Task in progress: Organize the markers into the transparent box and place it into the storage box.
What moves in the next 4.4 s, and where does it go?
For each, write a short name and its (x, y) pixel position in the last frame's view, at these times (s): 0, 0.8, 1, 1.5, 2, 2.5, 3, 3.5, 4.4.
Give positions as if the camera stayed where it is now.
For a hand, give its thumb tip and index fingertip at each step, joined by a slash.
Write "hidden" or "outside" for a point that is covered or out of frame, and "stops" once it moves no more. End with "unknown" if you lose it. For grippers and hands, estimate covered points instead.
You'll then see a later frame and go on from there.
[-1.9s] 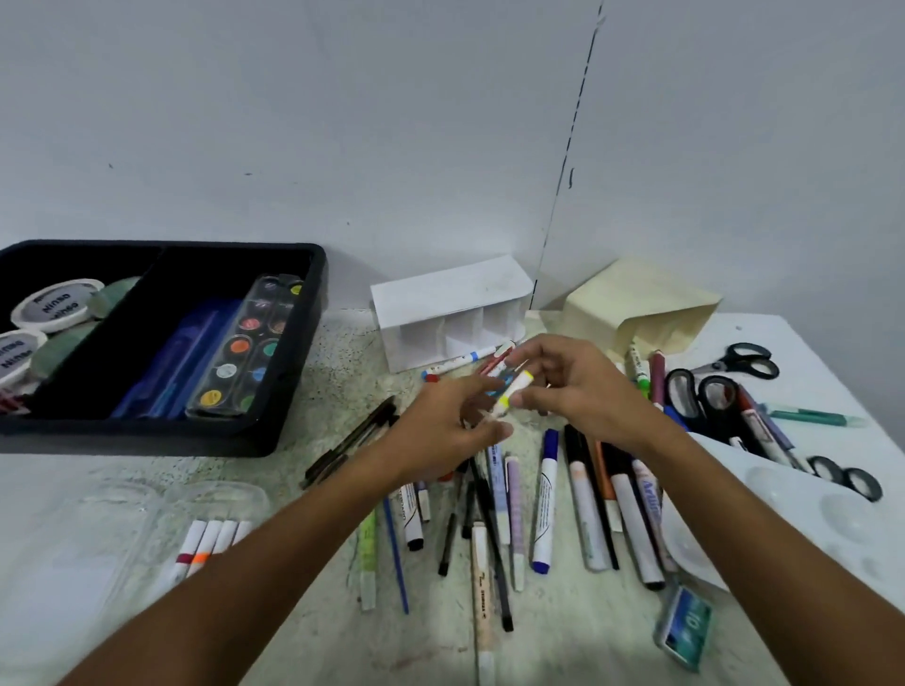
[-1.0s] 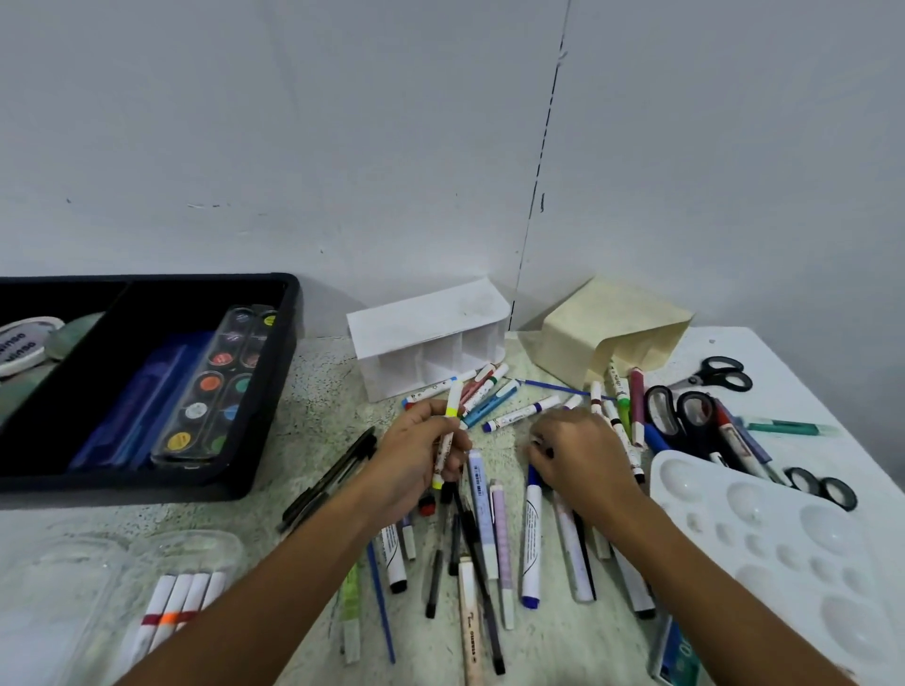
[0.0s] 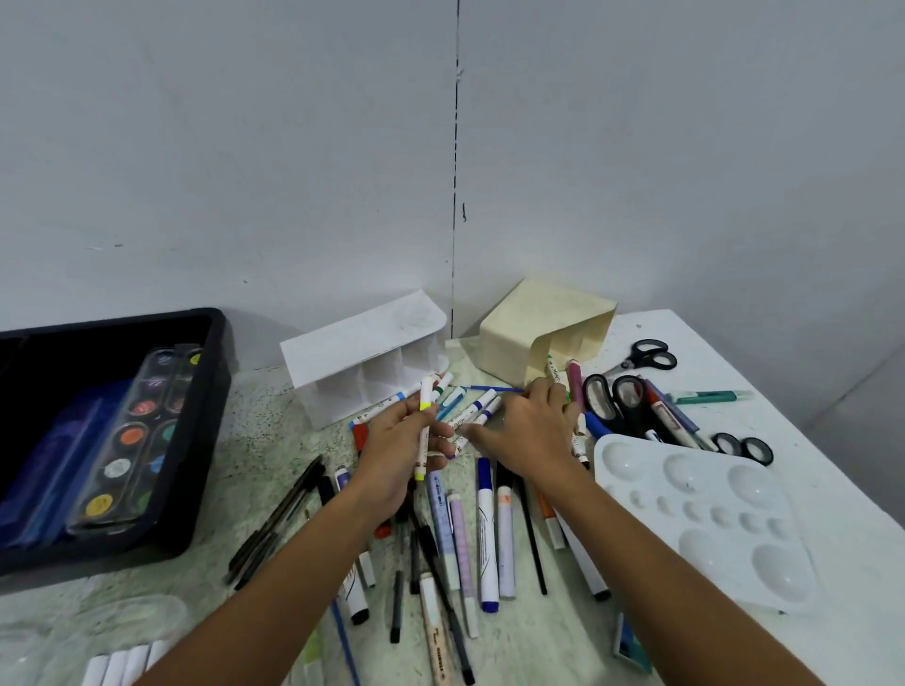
white marker with yellow band: (424, 429) (466, 436) (468, 440) (473, 439) (465, 448) (462, 456) (452, 459) (273, 555) outside
white marker with purple band: (478, 421) (480, 420) (479, 425) (485, 427) (477, 437) (475, 443) (464, 447) (271, 551) outside
white marker with brown band: (538, 405) (538, 405) (542, 409) (507, 448) (493, 453) (492, 460) (482, 463) (303, 563) outside
white marker with black band: (566, 431) (566, 431) (566, 431) (566, 431) (566, 431) (561, 429) (499, 431) (312, 537) outside
left hand: (434, 410)/(442, 408) (481, 428)/(493, 413) (482, 431)/(492, 415) (498, 415)/(507, 410) (493, 441)/(498, 421) (490, 447)/(495, 427) (482, 449)/(488, 432) (325, 551)/(317, 518) outside
right hand: (459, 422)/(504, 404) (562, 399)/(566, 409) (523, 402)/(556, 411) (518, 411)/(510, 422) (564, 424)/(565, 425) (565, 415)/(572, 412) (496, 416)/(494, 427) (317, 481)/(311, 458) outside

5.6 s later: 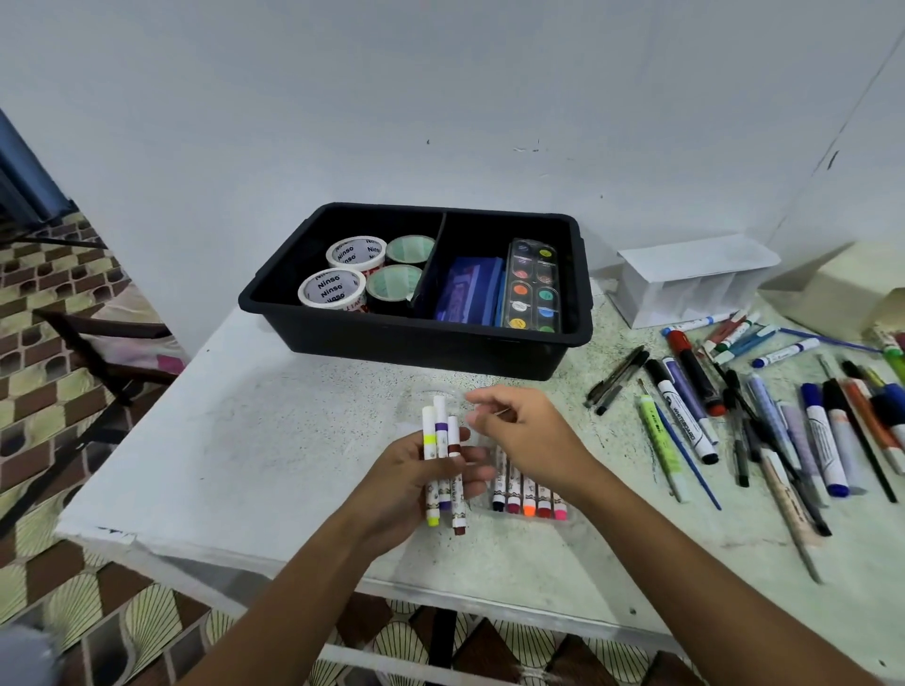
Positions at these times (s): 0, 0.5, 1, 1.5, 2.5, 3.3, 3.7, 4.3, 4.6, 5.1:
white marker with yellow band: (430, 465) (420, 456) (405, 459) (410, 459) (387, 441) (437, 456) (437, 459) (446, 459) stops
white marker with purple band: (443, 451) (430, 441) (415, 444) (421, 447) (458, 461) stops
white marker with brown band: (457, 474) (499, 427) (487, 460) (486, 464) stops
left hand: (462, 462)/(477, 443) (451, 450)/(457, 426) (435, 451)/(442, 431) (441, 452)/(448, 427) (400, 416)/(414, 404) (461, 447)/(445, 394) (448, 492)/(439, 422) (454, 495)/(454, 416) stops
right hand: (470, 410)/(462, 395) (505, 386)/(503, 379) (478, 435)/(488, 414) (463, 469)/(479, 414) (448, 412)/(457, 415) (438, 470)/(456, 419) (447, 482)/(456, 413) (449, 479)/(457, 420) (447, 484)/(457, 433) (451, 484)/(459, 442)

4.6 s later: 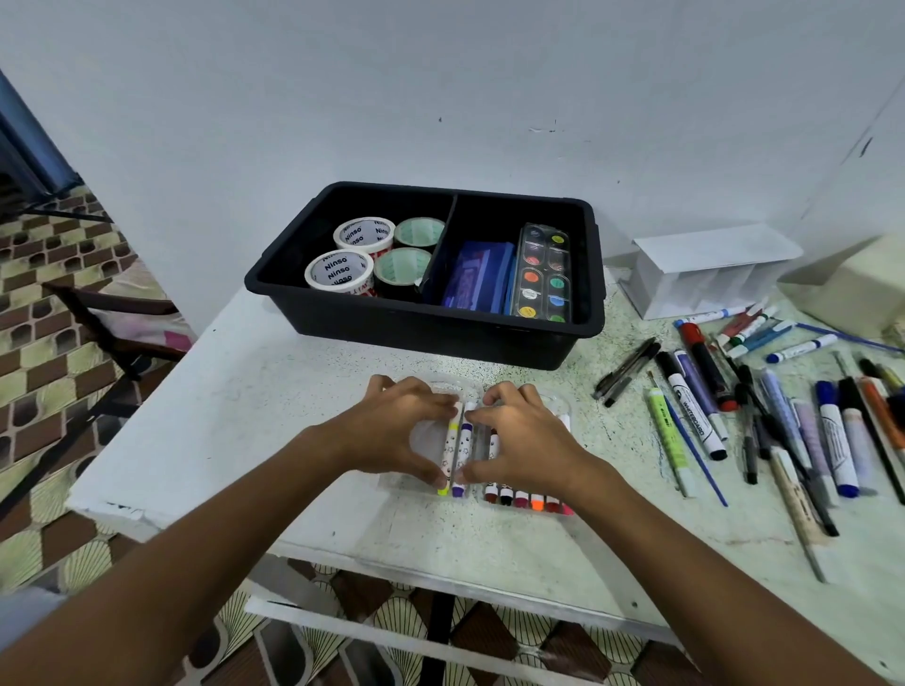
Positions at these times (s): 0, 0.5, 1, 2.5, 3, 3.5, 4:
white marker with dark blue band: (800, 348) (800, 348) (800, 348) (700, 331) (711, 322) (675, 328) (678, 297)
white marker with dark green band: (752, 325) (752, 325) (752, 325) (754, 324) (766, 304) (708, 309) (706, 288)
white marker with light blue band: (711, 315) (711, 315) (711, 315) (711, 315) (707, 316) (703, 317) (792, 306)
left hand: (452, 476)/(462, 404) (456, 477)/(464, 407) (691, 412)/(687, 385) (723, 318)/(726, 318) (741, 304)/(744, 307) (708, 317)/(712, 317) (702, 292)/(713, 295)
right hand: (451, 472)/(462, 421) (455, 472)/(465, 430) (716, 392)/(703, 377) (745, 325)/(773, 308) (768, 285)/(778, 282) (722, 311)/(727, 310) (807, 289)/(809, 282)

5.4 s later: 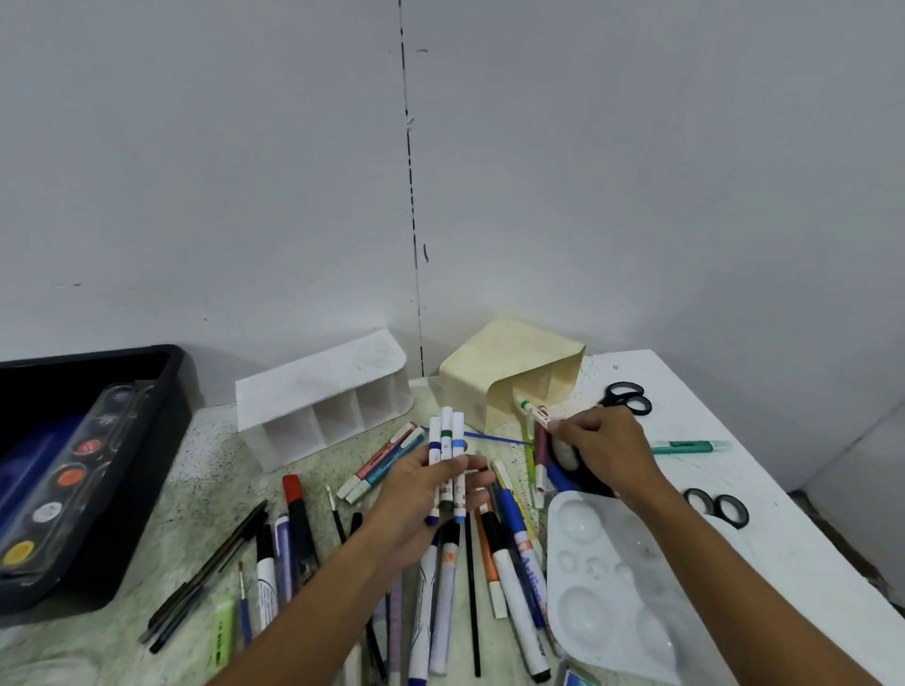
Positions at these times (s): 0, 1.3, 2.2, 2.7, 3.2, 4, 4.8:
white marker with dark blue band: (434, 467) (274, 546) outside outside outside outside outside
white marker with dark green band: (447, 458) (296, 532) outside outside outside outside outside
white marker with light blue band: (458, 465) (300, 559) outside outside outside outside outside
white marker with light green band: (543, 417) (312, 584) outside outside outside outside outside
left hand: (467, 461)/(475, 455) (323, 559)/(340, 525) outside outside outside outside outside
right hand: (551, 422)/(565, 453) (310, 516)/(301, 520) outside outside outside outside outside

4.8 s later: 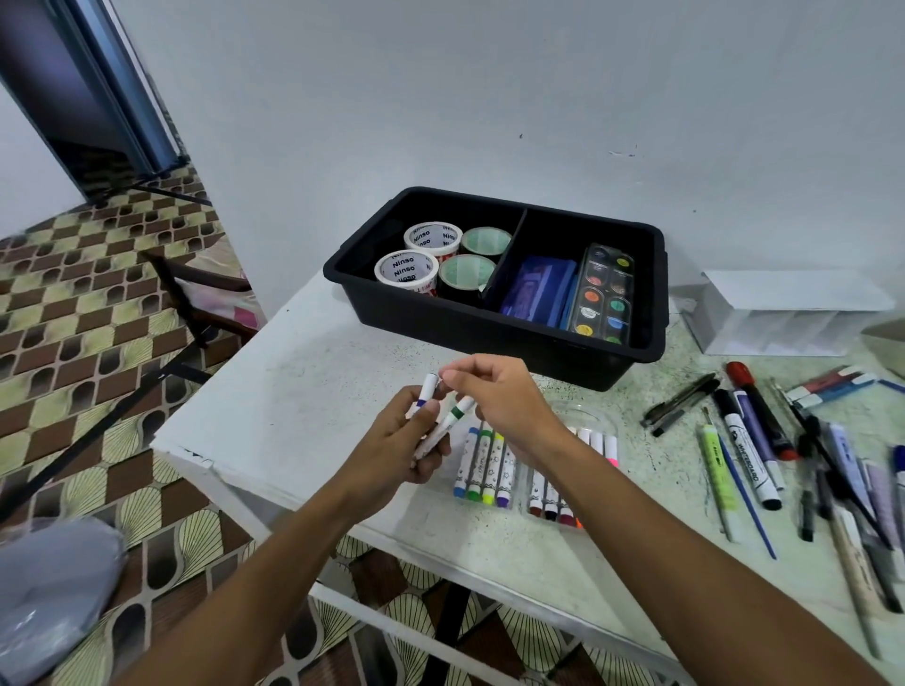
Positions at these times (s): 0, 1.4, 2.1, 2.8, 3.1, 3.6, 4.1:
white marker with dark blue band: (419, 410) (444, 446) (441, 458) (443, 451) (443, 451) (456, 451) (456, 451)
white marker with dark green band: (443, 427) (458, 451) (455, 457) (455, 453) (456, 453) (468, 454) (468, 454)
left hand: (436, 401)/(452, 400) (463, 414)/(438, 405) (443, 504)/(460, 413) (444, 466)/(461, 409) (446, 468)/(460, 407) (478, 494)/(495, 434) (444, 508)/(452, 383)
right hand: (448, 373)/(439, 372) (483, 414)/(482, 397) (439, 462)/(458, 407) (441, 471)/(461, 420) (441, 472)/(461, 417) (525, 493)/(530, 419) (605, 549)/(612, 410)

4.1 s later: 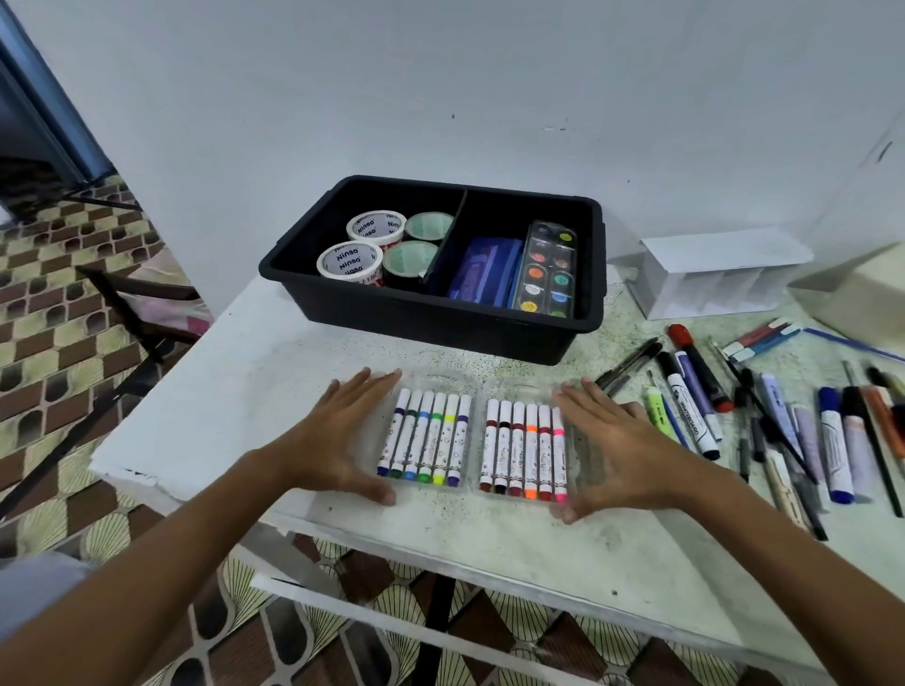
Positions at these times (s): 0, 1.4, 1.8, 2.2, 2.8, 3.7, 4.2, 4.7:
transparent plastic marker box: (474, 438) (413, 438) (412, 427) (413, 427) (426, 417) (527, 250) (498, 242) (482, 286)
left hand: (400, 496)/(401, 372) (393, 516)/(402, 453) (383, 470)/(391, 431) (382, 472)/(381, 424) (420, 460)/(413, 390) (515, 288)/(505, 222) (495, 277)/(495, 218) (493, 297)/(512, 225)
right hand: (556, 516)/(558, 382) (468, 458)/(459, 416) (450, 468)/(455, 428) (454, 465)/(452, 400) (467, 442)/(463, 413) (571, 218)/(567, 211) (524, 216)/(520, 218) (516, 257)/(526, 264)

